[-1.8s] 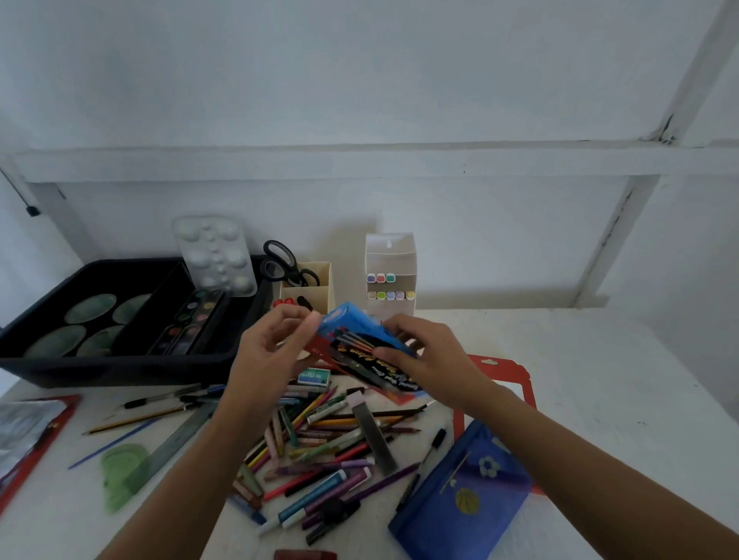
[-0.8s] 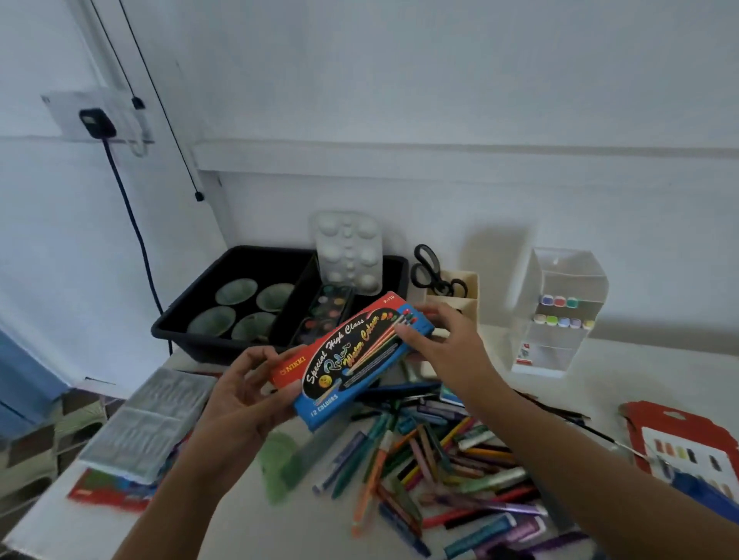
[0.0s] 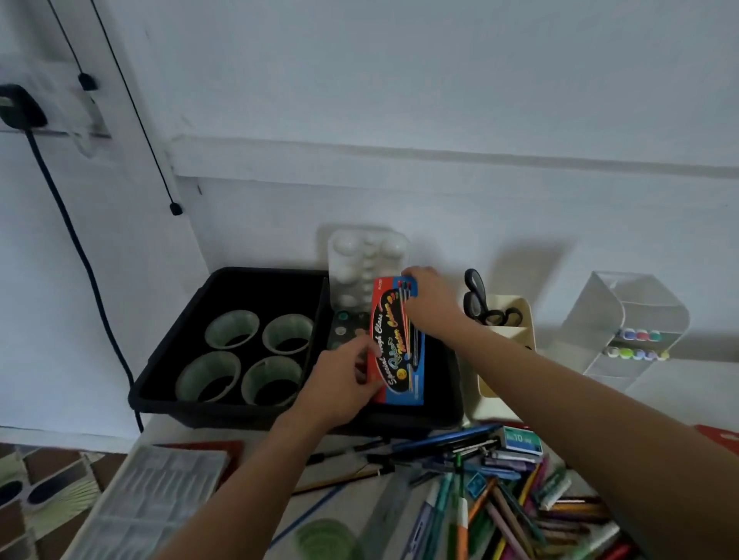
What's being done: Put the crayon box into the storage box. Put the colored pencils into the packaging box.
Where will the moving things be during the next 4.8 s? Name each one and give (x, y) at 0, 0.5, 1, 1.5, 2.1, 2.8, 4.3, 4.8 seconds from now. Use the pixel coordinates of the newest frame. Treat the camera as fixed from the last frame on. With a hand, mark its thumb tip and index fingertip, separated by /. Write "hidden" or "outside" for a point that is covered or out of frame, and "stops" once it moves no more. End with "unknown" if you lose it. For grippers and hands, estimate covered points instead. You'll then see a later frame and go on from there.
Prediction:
red and blue watercolor (crayon) box: (396, 339) (397, 367) (397, 370) (397, 362) stops
left hand: (379, 381)/(379, 361) (383, 384)/(377, 399) (382, 381)/(369, 403) (390, 393)/(395, 393) (448, 478)/(456, 451) (479, 538)/(467, 484) (458, 545)/(459, 511) (443, 537)/(441, 499)
right hand: (411, 303)/(404, 279) (407, 342)/(400, 326) (403, 368)/(395, 357) (403, 357)/(400, 359) (520, 492)/(509, 459) (534, 530)/(520, 493) (506, 555)/(470, 512) (498, 545)/(471, 520)

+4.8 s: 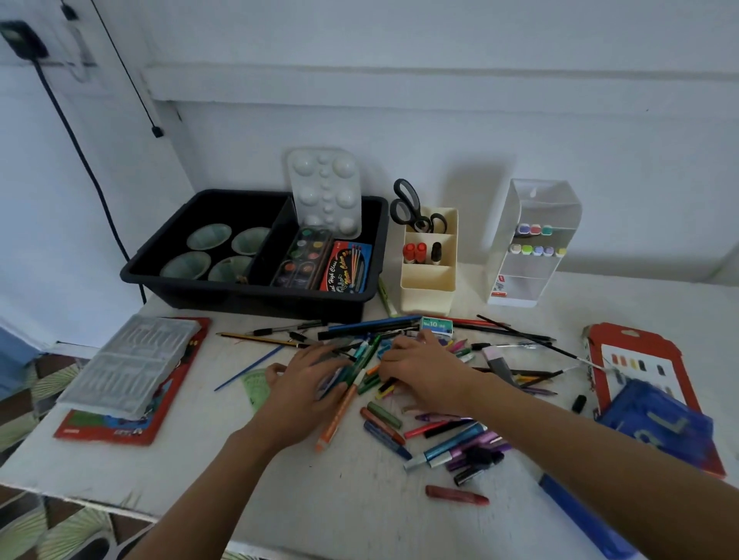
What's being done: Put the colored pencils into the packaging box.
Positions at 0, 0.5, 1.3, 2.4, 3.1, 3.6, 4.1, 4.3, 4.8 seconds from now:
red colored-pencil packaging box: (139, 395) (139, 395) (139, 395) (135, 385) (155, 348) (253, 365) (273, 376) (285, 386) (274, 378)
clear ridged plastic tray: (129, 365) (129, 365) (138, 361) (168, 395) stops
black colored pencil: hidden (354, 348) hidden hidden (257, 314) (310, 299) (335, 303) (326, 294) (305, 271)
yellow colored pencil: (387, 390) (364, 351) hidden (196, 326) (196, 326) hidden hidden hidden hidden
left hand: (346, 379)/(353, 357) (314, 354)/(325, 342) (177, 362)/(138, 328) (131, 349)/(113, 327) (156, 314)/(162, 285) (242, 336)/(250, 308) (272, 336)/(253, 304) (290, 352)/(265, 301) (285, 338)/(282, 324)
right hand: (393, 391)/(375, 374) (356, 350)/(338, 343) (281, 343)/(274, 339) (260, 340)/(255, 340) (258, 300)/(250, 285) (324, 294)/(296, 291) (320, 321)/(309, 321) (311, 313)/(299, 324) (306, 256)/(311, 222)

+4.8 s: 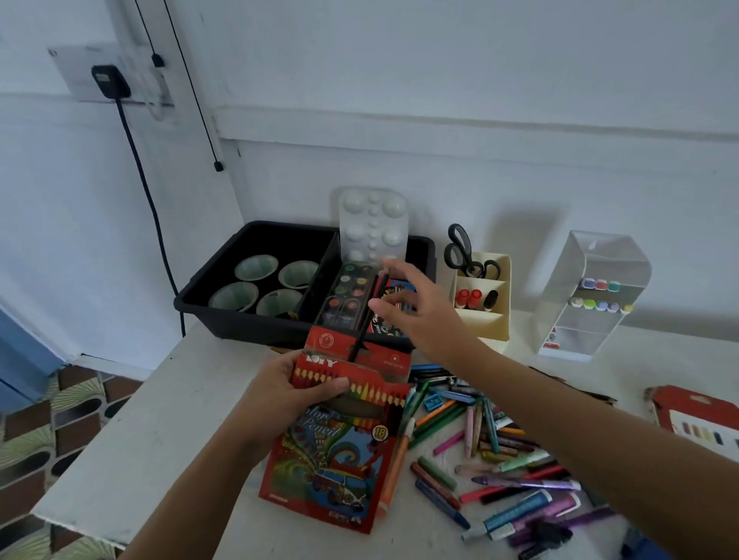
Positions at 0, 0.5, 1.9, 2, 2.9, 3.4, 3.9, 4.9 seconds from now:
red colored-pencil packaging box: (335, 430) (315, 405) (259, 441) (260, 445) (252, 407) (257, 396) (240, 396) (248, 384)
black colored pencil: (367, 316) (350, 314) hidden hidden hidden hidden hidden hidden
yellow colored pencil: hidden hidden (348, 391) (345, 388) (343, 320) (295, 288) (285, 247) (264, 318)
left hand: (347, 386)/(339, 369) (318, 358)/(311, 354) (259, 389)/(260, 381) (257, 392)/(257, 382) (244, 362)/(245, 345) (253, 351)/(256, 337) (243, 351)/(249, 336) (257, 346)/(259, 341)
right hand: (371, 301)/(375, 267) (341, 319)/(348, 305) (365, 395)/(370, 394) (371, 399)/(373, 395) (354, 342)/(356, 335) (309, 293)/(314, 299) (324, 267)/(312, 266) (291, 318)/(291, 312)

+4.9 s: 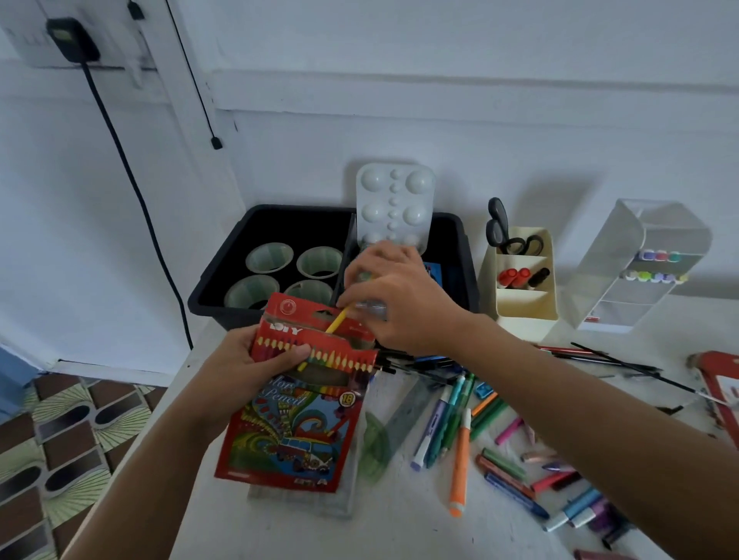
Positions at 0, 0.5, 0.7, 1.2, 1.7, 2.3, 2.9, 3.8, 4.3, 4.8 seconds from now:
red colored-pencil packaging box: (298, 393) (290, 394) (285, 385) (327, 378) (394, 397) (423, 425) (422, 431) (414, 426) (429, 421) (455, 403)
green colored pencil: (488, 416) (488, 416) (488, 416) (488, 416) (488, 416) (478, 426) (511, 349) (475, 319) (491, 327) (519, 345)
left hand: (309, 351)/(305, 344) (296, 347)/(294, 341) (294, 341)/(290, 334) (332, 330)/(331, 322) (403, 352)/(395, 341) (435, 381)/(413, 363) (434, 382)/(415, 369) (435, 372)/(424, 364) (458, 369)/(446, 361) (475, 353)/(463, 344)
right hand: (342, 315)/(338, 308) (342, 287)/(350, 267) (334, 296)/(335, 281) (385, 313)/(390, 314) (496, 388)/(502, 396) (494, 416)/(472, 399) (530, 356)/(519, 356) (497, 286)/(490, 281) (498, 310)/(493, 305) (526, 318)/(537, 316)

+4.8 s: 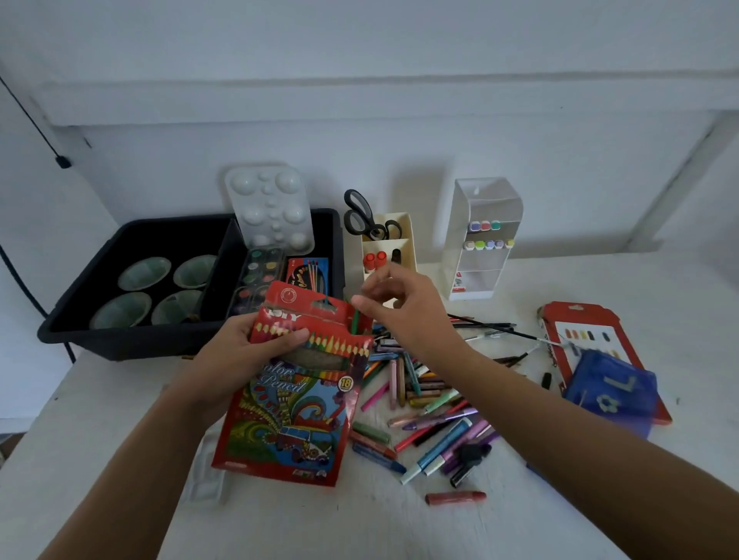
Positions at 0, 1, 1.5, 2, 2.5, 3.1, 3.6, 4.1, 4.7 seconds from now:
red colored-pencil packaging box: (294, 384) (258, 404) (252, 403) (242, 399) (243, 393) (254, 400) (248, 403) (252, 393) (261, 382)
pink and dark green colored pencils: (375, 393) (362, 395) (355, 395) (355, 398) (298, 306) (306, 307) (313, 309) (315, 288) (319, 302)
left hand: (306, 335)/(306, 329) (277, 358)/(266, 351) (260, 357)/(259, 351) (256, 355)/(254, 349) (269, 349)/(269, 339) (288, 348)/(285, 347) (272, 344)/(271, 350) (269, 341)/(269, 340) (270, 331)/(271, 330)
right hand: (357, 297)/(368, 293) (372, 398)/(350, 389) (374, 387)/(344, 379) (371, 384)/(340, 381) (303, 311)/(299, 305) (291, 336)/(288, 329) (326, 296)/(349, 292) (337, 260)/(335, 268) (313, 296)/(320, 275)

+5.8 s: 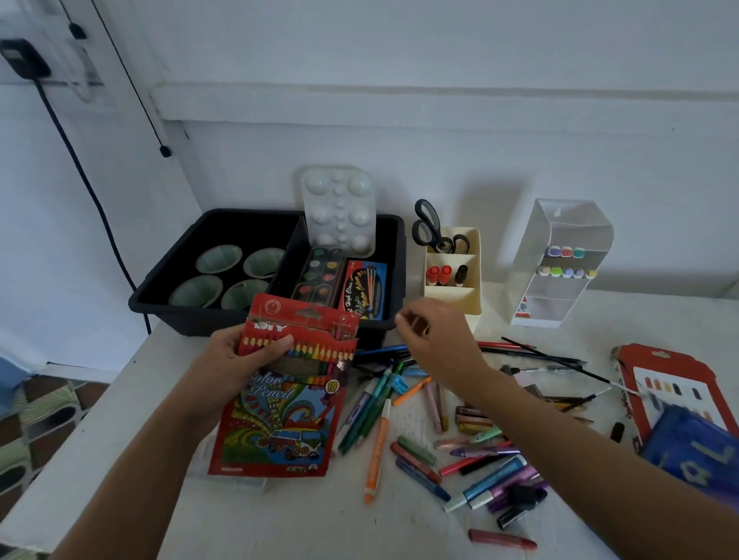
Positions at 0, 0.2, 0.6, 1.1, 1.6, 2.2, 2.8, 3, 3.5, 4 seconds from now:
red colored-pencil packaging box: (285, 387) (263, 387) (251, 380) (261, 382) (278, 388) (312, 394) (309, 395) (305, 385) (318, 383) (292, 378)
blue colored pencil: (383, 350) (363, 351) (362, 351) (362, 347) (363, 316) (385, 325) (384, 331) (374, 353) hidden hidden
left hand: (291, 341)/(292, 337) (278, 336)/(269, 337) (257, 338)/(259, 332) (272, 335)/(273, 332) (301, 342)/(301, 338) (344, 350)/(339, 344) (339, 346)/(337, 342) (336, 340)/(334, 340) (333, 331)/(335, 328) (298, 330)/(299, 328)
right hand: (399, 317)/(400, 329) (393, 350)/(392, 353) (399, 354)/(380, 342) (404, 350)/(391, 336) (399, 325)/(382, 311) (376, 325)/(380, 298) (389, 302)/(381, 306) (381, 313)/(378, 315) (379, 319)/(380, 312) (434, 303)/(425, 327)

